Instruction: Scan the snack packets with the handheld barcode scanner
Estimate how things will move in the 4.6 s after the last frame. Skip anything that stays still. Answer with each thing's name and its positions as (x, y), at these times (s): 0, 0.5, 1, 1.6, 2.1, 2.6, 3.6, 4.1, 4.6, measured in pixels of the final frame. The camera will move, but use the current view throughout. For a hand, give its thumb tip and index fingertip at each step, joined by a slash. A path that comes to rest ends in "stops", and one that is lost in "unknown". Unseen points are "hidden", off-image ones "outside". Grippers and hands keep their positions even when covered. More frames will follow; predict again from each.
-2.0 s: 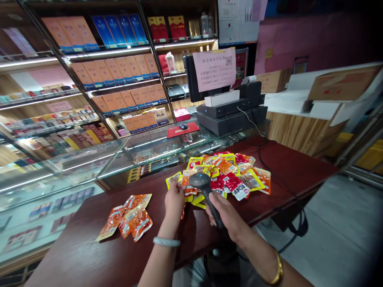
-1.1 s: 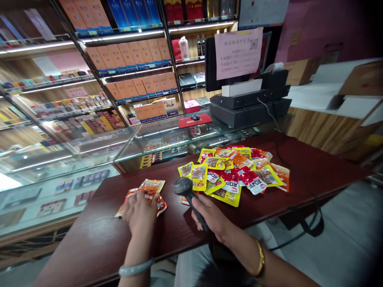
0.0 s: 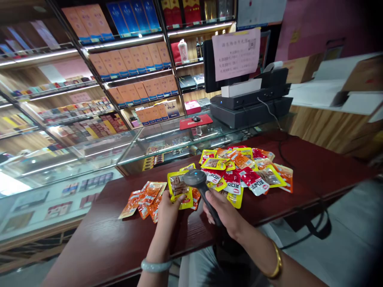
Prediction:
handheld barcode scanner: (200, 187) (163, 206) (188, 194) (215, 189) (185, 195) (193, 192) (200, 184) (168, 193) (210, 179)
yellow snack packet: (180, 190) (142, 205) (138, 211) (133, 218) stops
orange snack packet: (196, 199) (196, 199) (196, 199) (198, 190) (162, 199) (149, 198) (141, 209) hidden hidden
yellow snack packet: (189, 169) (189, 169) (189, 169) (189, 169) (189, 169) (189, 169) hidden hidden (139, 203)
left hand: (183, 195)/(176, 193) (153, 208)/(145, 211) unknown
right hand: (207, 191)/(205, 201) (166, 206)/(167, 216) (193, 197)/(191, 206) (222, 193)/(218, 202) (188, 197)/(187, 206) (198, 194)/(196, 203) (205, 187)/(204, 194) (172, 193)/(174, 202) (215, 179)/(212, 188)

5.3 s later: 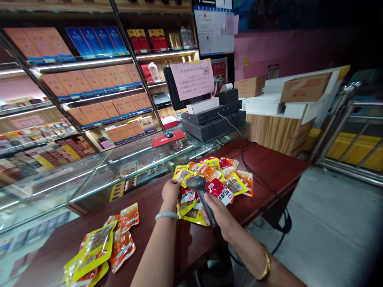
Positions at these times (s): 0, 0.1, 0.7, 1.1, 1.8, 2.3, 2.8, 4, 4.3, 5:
handheld barcode scanner: (200, 191) (200, 192) (198, 189) (199, 188) (182, 190) (139, 214) (106, 233) (169, 231) (155, 240) (144, 236)
yellow snack packet: (185, 177) (185, 177) (180, 175) (179, 175) (163, 183) (134, 207) (97, 231) (106, 214) stops
red and white snack packet: (189, 195) (189, 195) (189, 195) (189, 195) (189, 195) (189, 195) (189, 195) (143, 218) (138, 221) (88, 230)
left hand: (180, 183)/(179, 185) (180, 181)/(175, 183) (186, 179)/(175, 176) (180, 176)/(170, 181) (150, 185)/(150, 186) (119, 214)/(121, 215) (77, 242)/(71, 243) (132, 222)/(130, 227) (125, 226)/(124, 230) (112, 228)/(105, 221)
right hand: (204, 192)/(204, 202) (204, 193)/(204, 203) (202, 191)/(203, 200) (204, 189)/(203, 198) (184, 196)/(185, 202) (139, 219)/(145, 224) (107, 229)/(118, 238) (173, 239)/(173, 240) (157, 248)/(158, 249) (146, 238)/(151, 249)

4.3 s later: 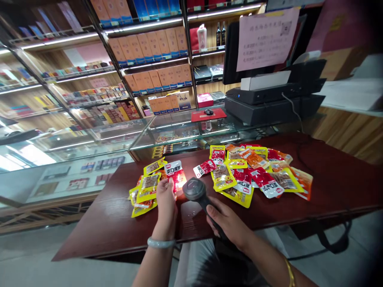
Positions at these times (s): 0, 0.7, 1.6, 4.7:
handheld barcode scanner: (201, 198) (193, 190) (228, 178) (174, 179)
red and white snack packet: (176, 179) (142, 172) (137, 168) (137, 168)
red and white snack packet: (205, 168) (205, 168) (202, 170) (151, 174)
left hand: (173, 178)/(170, 181) (160, 176)/(155, 169) (204, 176)/(195, 172) (152, 178)/(141, 175)
right hand: (207, 204)/(201, 205) (198, 193)/(196, 203) (236, 185)/(227, 189) (176, 178)/(177, 188)

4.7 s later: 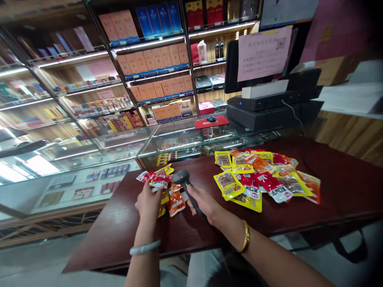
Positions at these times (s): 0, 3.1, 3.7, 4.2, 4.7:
handheld barcode scanner: (185, 185) (235, 190) (266, 190) (252, 184) (220, 195)
red and white snack packet: (160, 181) (178, 172) stops
yellow snack packet: (223, 159) (223, 159) (228, 179) (221, 177) (193, 191)
left hand: (162, 185)/(150, 182) (213, 186)/(210, 185) (230, 183)/(220, 180) (225, 179)/(213, 175) (193, 190)/(183, 187)
right hand: (188, 184)/(188, 194) (243, 193)/(238, 204) (276, 196)/(267, 204) (262, 190)/(251, 196) (227, 201)/(222, 206)

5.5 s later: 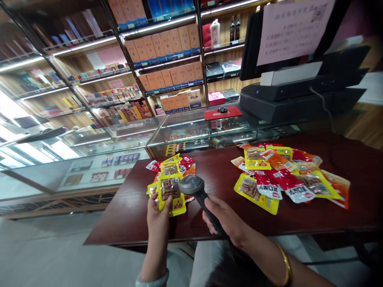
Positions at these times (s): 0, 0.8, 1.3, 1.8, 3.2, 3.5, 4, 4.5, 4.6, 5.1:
handheld barcode scanner: (198, 194) (231, 195) (278, 198) (242, 197) (264, 174) (289, 173) (286, 173) (266, 168) (262, 167) (240, 170)
yellow snack packet: (171, 194) (143, 215) stops
large yellow snack packet: (256, 194) (256, 194) (249, 188) (214, 187) (153, 189) stops
small yellow snack packet: (257, 159) (257, 159) (257, 159) (257, 159) (257, 159) (257, 159) (242, 160) (232, 163) (228, 164) (212, 168)
left hand: (169, 196)/(159, 192) (209, 190)/(206, 182) (240, 183)/(236, 187) (212, 187)/(206, 188) unknown
right hand: (205, 199)/(205, 208) (242, 201)/(233, 208) (293, 206)/(273, 207) (255, 207)/(242, 209) (276, 178)/(263, 189) (304, 176)/(287, 187) (300, 177)/(282, 186) (276, 170)/(266, 178) (273, 171)/(263, 179) (249, 173)/(241, 181)

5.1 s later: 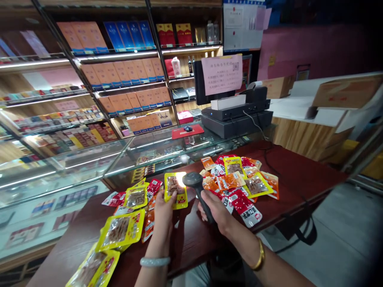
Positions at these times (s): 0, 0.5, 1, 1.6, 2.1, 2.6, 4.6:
handheld barcode scanner: (197, 188) (164, 201) (151, 204) (143, 212) (137, 217) (160, 208) (178, 215)
small yellow snack packet: (176, 190) (143, 207) (126, 208) (108, 212) (104, 216) hidden (123, 230)
left hand: (177, 191)/(171, 190) (146, 207)/(140, 207) (131, 210)/(125, 211) (116, 214)/(115, 213) (113, 216)/(113, 214) unknown
right hand: (202, 190)/(200, 199) (168, 204)/(170, 212) (153, 209)/(156, 217) (145, 222)/(145, 215) (139, 226)/(140, 224) (166, 211)/(165, 218) (182, 220)/(179, 224)

